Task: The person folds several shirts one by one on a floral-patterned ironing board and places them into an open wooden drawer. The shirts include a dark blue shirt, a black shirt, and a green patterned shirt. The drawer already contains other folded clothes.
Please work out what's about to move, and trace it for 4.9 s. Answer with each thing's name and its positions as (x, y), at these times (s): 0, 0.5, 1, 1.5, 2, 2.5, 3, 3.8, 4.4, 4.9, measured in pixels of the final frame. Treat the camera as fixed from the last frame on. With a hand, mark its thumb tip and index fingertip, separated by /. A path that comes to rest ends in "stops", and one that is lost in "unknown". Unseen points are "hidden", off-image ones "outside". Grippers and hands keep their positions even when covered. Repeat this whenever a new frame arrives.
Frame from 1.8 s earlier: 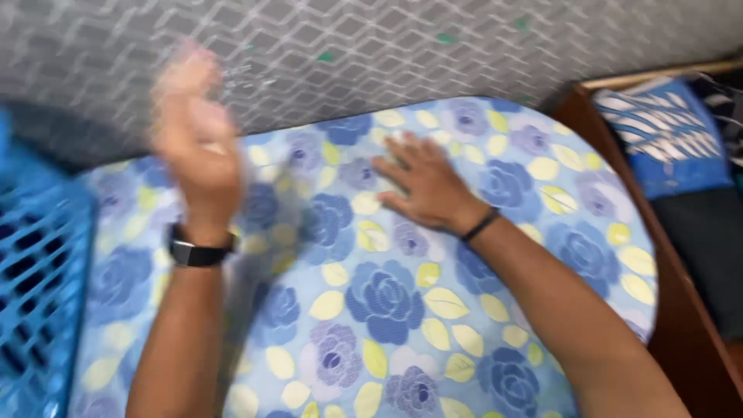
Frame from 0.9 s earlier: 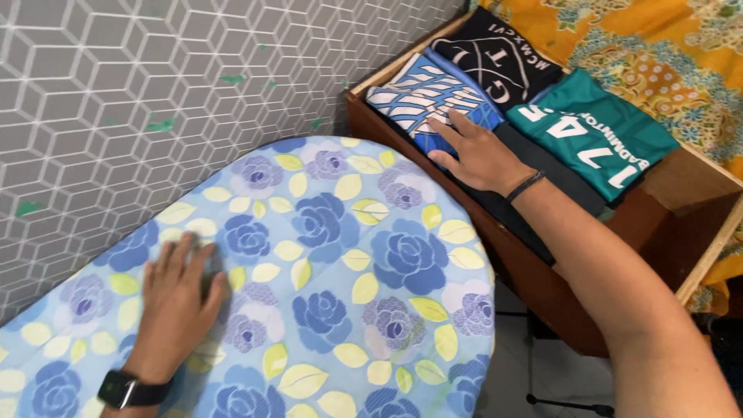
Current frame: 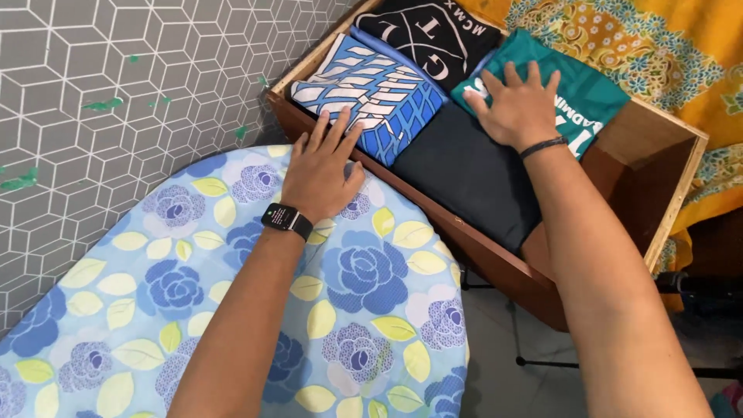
teal badminton club shirt: (546, 95) (546, 95) (546, 95) (546, 95) (546, 95) (539, 91) (529, 105) (538, 93) (542, 103) (539, 81)
left hand: (359, 167)/(363, 127) (360, 167)/(361, 127) (358, 164)/(362, 126) (436, 216)/(444, 185) (430, 219)/(449, 191) (425, 217)/(448, 188) (422, 220)/(445, 192) (423, 217)/(448, 188) stops
right hand: (465, 93)/(479, 71) (425, 97)/(439, 61) (450, 152)/(458, 121) (465, 116)/(444, 107) (498, 94)/(505, 66) (547, 72)/(567, 57) (484, 65)/(501, 38) (504, 58)/(516, 43) (521, 57)/(525, 42) (478, 39)/(501, 5)

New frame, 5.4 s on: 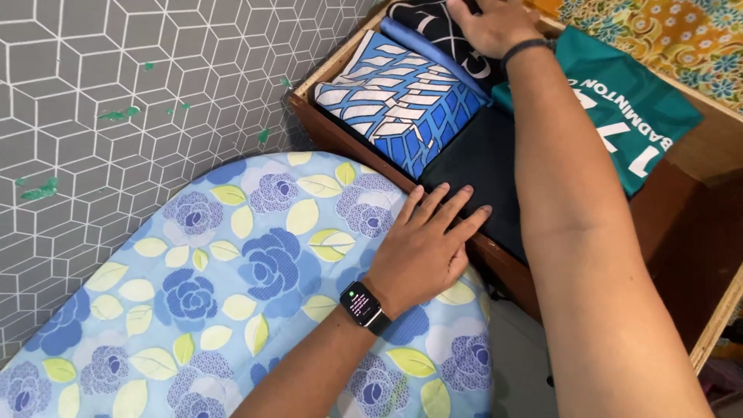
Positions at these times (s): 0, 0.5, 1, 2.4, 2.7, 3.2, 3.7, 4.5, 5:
black shirt with white lettering: (447, 29) (459, 33) (459, 30) (463, 33) (456, 32) (455, 28) (469, 38) stops
left hand: (462, 240)/(488, 209) (383, 171)/(382, 132) (381, 175)/(380, 132) (380, 177)/(382, 138) (381, 177)/(381, 136) (381, 176)/(380, 136) (388, 172)/(386, 134) (384, 178)/(385, 137) (375, 178)/(381, 136)
right hand: (449, 5)/outside (437, 20)/outside (421, 13)/outside (427, 39)/(445, 8) (447, 16)/(459, 9) (453, 20)/outside (439, 37)/outside (447, 153)/(447, 110) (467, 152)/(468, 120)

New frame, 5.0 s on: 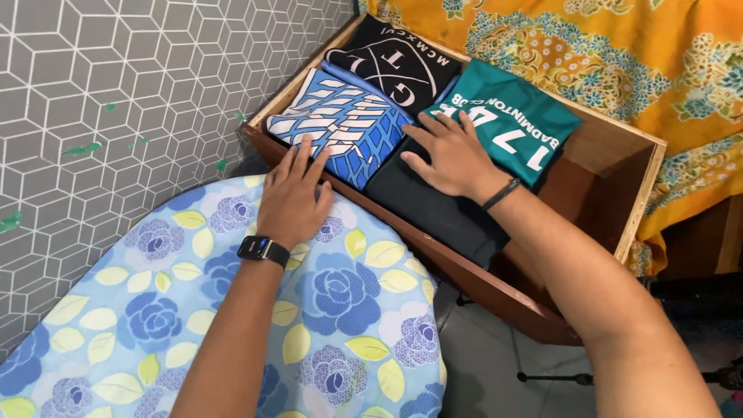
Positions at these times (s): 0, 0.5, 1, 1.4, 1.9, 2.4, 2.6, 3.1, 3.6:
right hand: (403, 155)/(402, 129) (393, 171)/(394, 139) (401, 166)/(398, 148) stops

